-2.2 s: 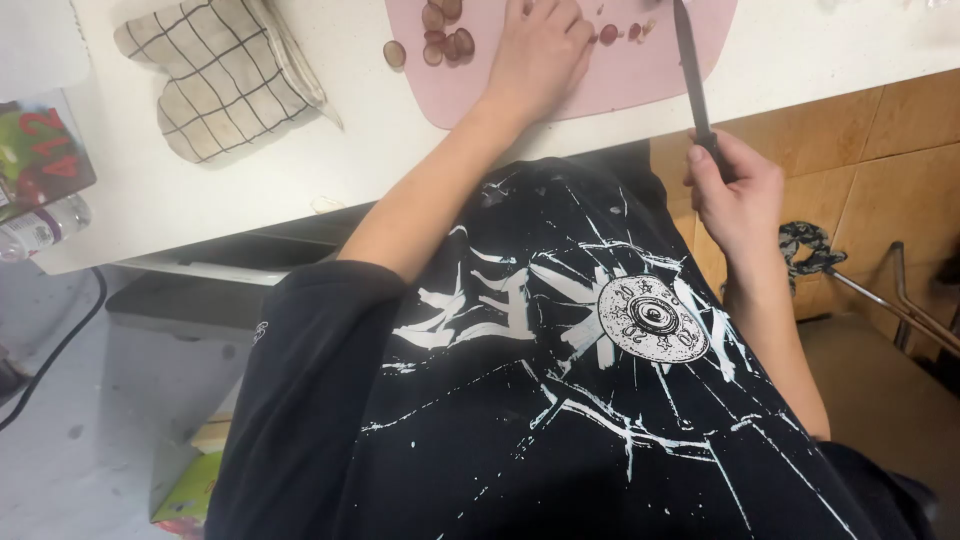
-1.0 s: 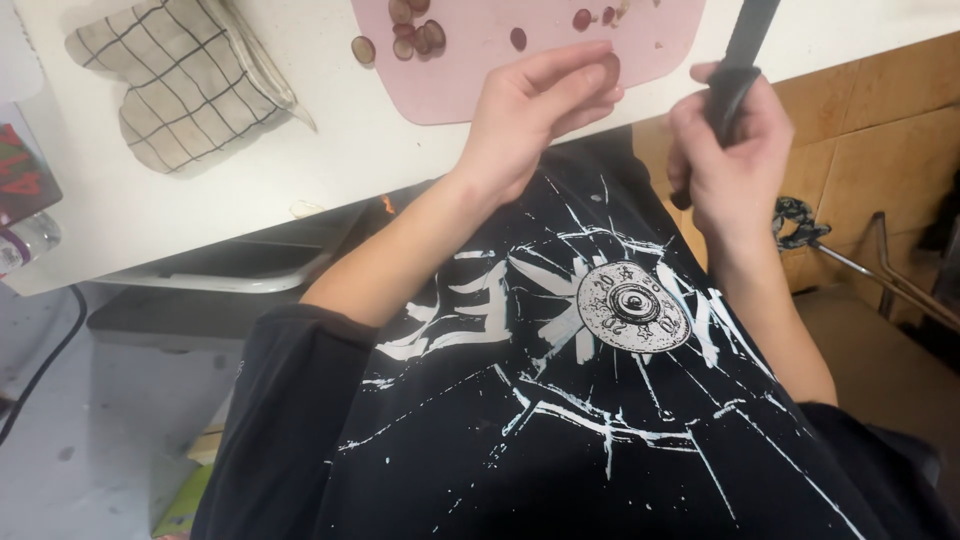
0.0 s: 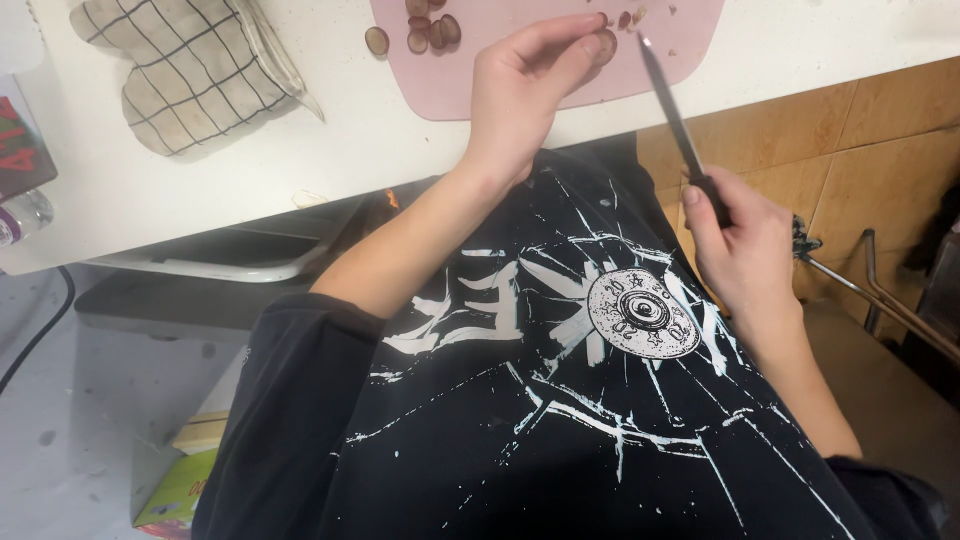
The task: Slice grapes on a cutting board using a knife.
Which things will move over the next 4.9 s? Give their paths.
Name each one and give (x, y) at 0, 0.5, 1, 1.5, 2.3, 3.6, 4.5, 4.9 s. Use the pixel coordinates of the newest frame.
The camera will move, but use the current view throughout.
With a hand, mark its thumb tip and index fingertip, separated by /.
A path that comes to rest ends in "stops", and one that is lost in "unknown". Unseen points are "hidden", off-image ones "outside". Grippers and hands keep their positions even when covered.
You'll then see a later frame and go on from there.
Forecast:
black-handled knife: (682, 138) (676, 143) (670, 148) (668, 150) (676, 155) (662, 130) (737, 119) (766, 119)
round grape slice: (603, 45) (604, 41) (607, 42) (608, 43) (611, 45) (581, 18) (648, 157) (652, 153)
left hand: (594, 48)/(603, 22) (599, 46)/(600, 25) (604, 46)/(602, 23) (603, 47)/(605, 22) (605, 50)/(608, 26) (559, 22)/(568, 4) (609, 146)/(618, 106) (611, 144)/(612, 117)
right hand: (688, 190)/(691, 171) (686, 195)/(696, 176) (681, 197)/(692, 173) (681, 200)/(693, 178) (687, 201)/(698, 178) (666, 175)/(665, 158) (661, 166)/(698, 118) (660, 163)/(715, 119)

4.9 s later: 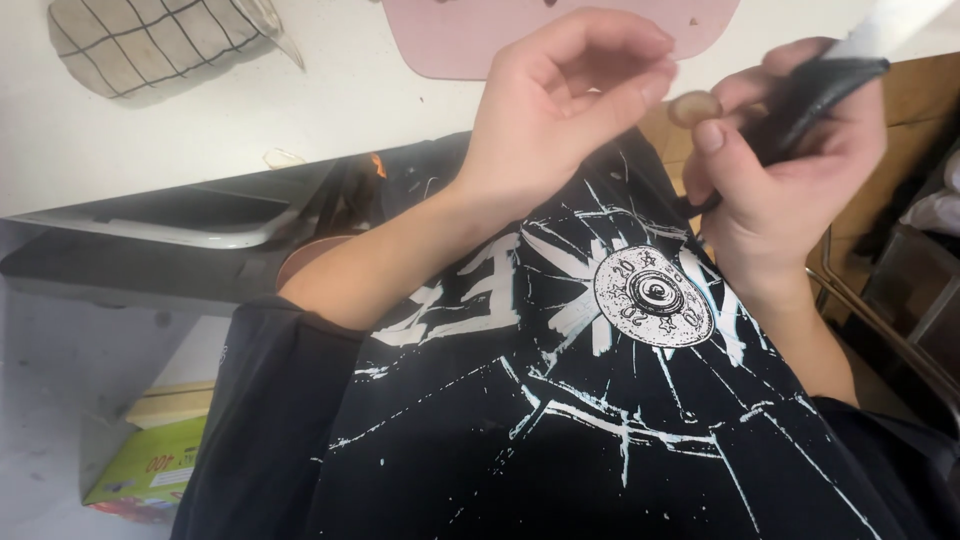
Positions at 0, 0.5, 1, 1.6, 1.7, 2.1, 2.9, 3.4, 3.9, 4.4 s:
black-handled knife: (837, 69) (817, 90) (746, 76) (778, 82) (786, 87) (872, 93) (727, 89) (611, 53) (689, 10) (756, 19)
round grape slice: (694, 110) (655, 94) (621, 34) outside outside hidden hidden hidden hidden hidden
dark red grape end piece: (560, 12) (560, 12) (560, 12) (560, 12) (560, 12) (560, 12) (560, 12) (560, 12) outside outside
left hand: (653, 95)/(655, 63) (636, 103)/(649, 47) (595, 46)/(598, 1) outside outside (577, 13)/outside outside outside outside (727, 5)/outside
right hand: (705, 121)/(771, 71) (682, 130)/(741, 94) (741, 108)/(701, 111) (764, 116)/(727, 114) (767, 131)/(734, 121) (826, 142)/(791, 129) (707, 135)/(695, 129) (633, 98)/(624, 91) (699, 52)/(682, 66) (768, 66)/(717, 74)

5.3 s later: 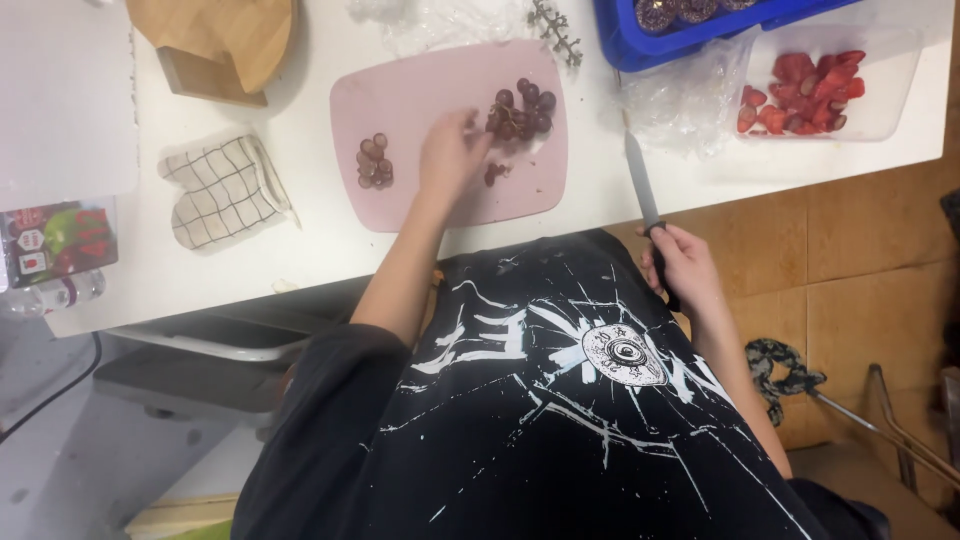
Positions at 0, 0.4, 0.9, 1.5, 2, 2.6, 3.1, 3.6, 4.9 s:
black-handled knife: (648, 208) (627, 201) (632, 207) (623, 197) (576, 174) (551, 168) (548, 170) (541, 177) (540, 178)
red grape: hidden hidden hidden hidden (510, 114) (504, 154) (509, 149) stops
left hand: (479, 133)/(468, 102) (499, 127)/(490, 100) (510, 107)/(495, 115) (537, 102)/(524, 98) (516, 119)/(513, 102) (511, 162)/(504, 144) stops
right hand: (659, 231)/(640, 235) (638, 226)/(622, 230) (639, 226)/(624, 229) (630, 220)/(613, 223) (592, 198)/(578, 205) (561, 190)/(560, 204) (566, 187)/(566, 217) (558, 195)/(548, 197) (563, 200)/(556, 201)

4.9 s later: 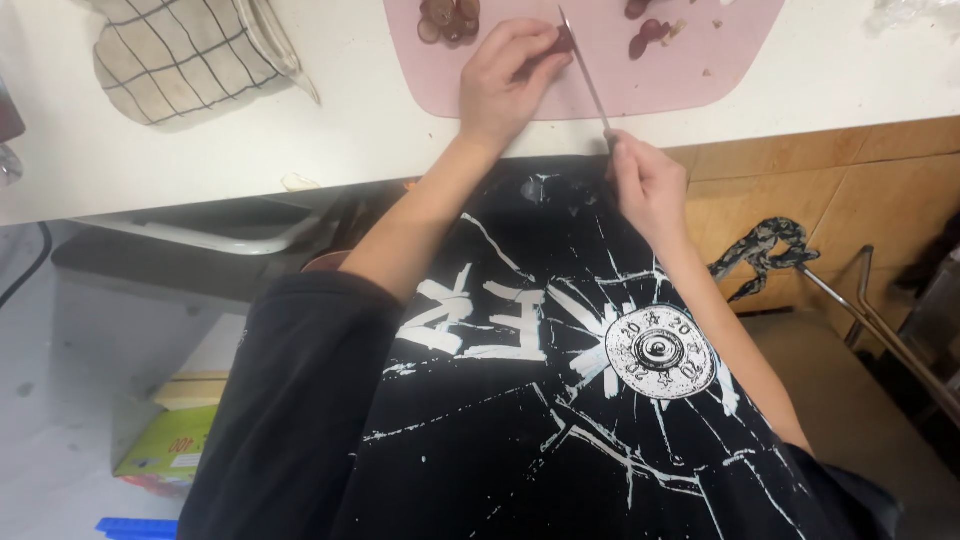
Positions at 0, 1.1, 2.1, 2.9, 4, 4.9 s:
black-handled knife: (595, 98) (618, 118) (584, 88) (591, 103) (579, 95) (702, 126)
left hand: (565, 60)/(552, 40) (564, 59)/(553, 30) (559, 58)/(552, 41) (551, 57)/(546, 44) (548, 55)/(541, 48) (554, 38)/(559, 18)
right hand: (621, 145)/(610, 135) (640, 162)/(627, 159) (603, 115)/(594, 122) (614, 146)/(604, 137) (600, 130)/(594, 120) (718, 177)/(687, 167)

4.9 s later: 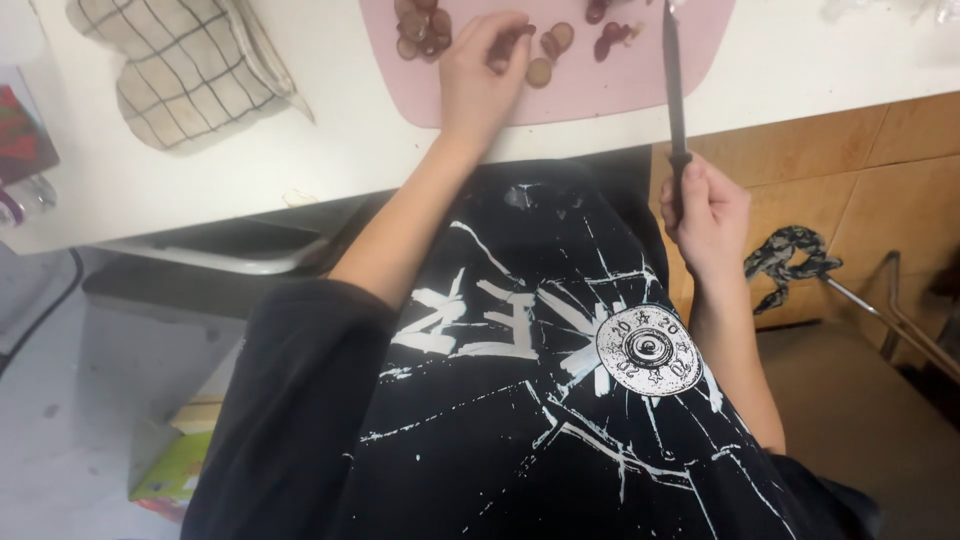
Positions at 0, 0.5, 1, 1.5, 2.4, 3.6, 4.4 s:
black-handled knife: (677, 116) (663, 126) (674, 136) (680, 137) (662, 155) (648, 127) (631, 129)
pale grape slice: (549, 45) hidden hidden hidden (519, 44) (615, 8) (615, 10)
left hand: (527, 42)/(529, 23) (569, 15)/outside (621, 17)/outside (654, 57)/(655, 43) (521, 58)/(520, 17) (603, 15)/(614, 18) (604, 12)/(610, 11)
right hand: (696, 164)/(667, 157) (679, 173)/(656, 163) (687, 174)/(663, 163) (690, 178)/(667, 165) (679, 194)/(658, 182) (666, 172)/(650, 159) (657, 173)/(649, 159)

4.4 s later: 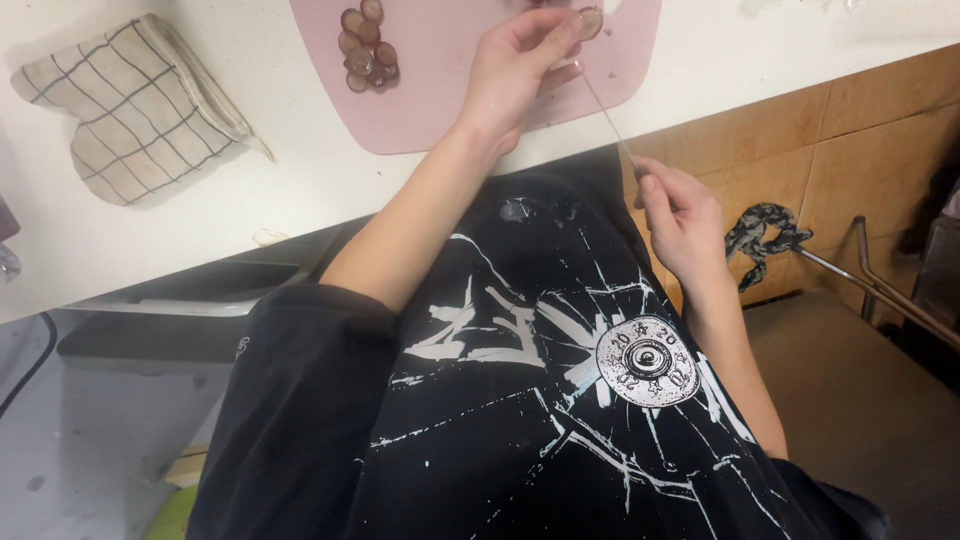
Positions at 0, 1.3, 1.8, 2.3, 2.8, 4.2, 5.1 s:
black-handled knife: (615, 135) (622, 129) (629, 121) (622, 127) (625, 122) (616, 127) (625, 117)
pale grape slice: (588, 23) (582, 21) (577, 24) (575, 30) (576, 34) (583, 23) (562, 21)
left hand: (577, 26)/(582, 23) (567, 22)/(578, 20) (566, 21)/(576, 25) (565, 23)/(571, 20) (573, 29)/(572, 24) (570, 24)/(573, 18) (545, 17)/(549, 12)
right hand: (645, 176)/(635, 161) (646, 169)/(641, 152) (653, 161)/(644, 149) (650, 171)/(643, 155) (652, 164)/(646, 151) (647, 168)/(643, 152) (649, 156)/(642, 146)

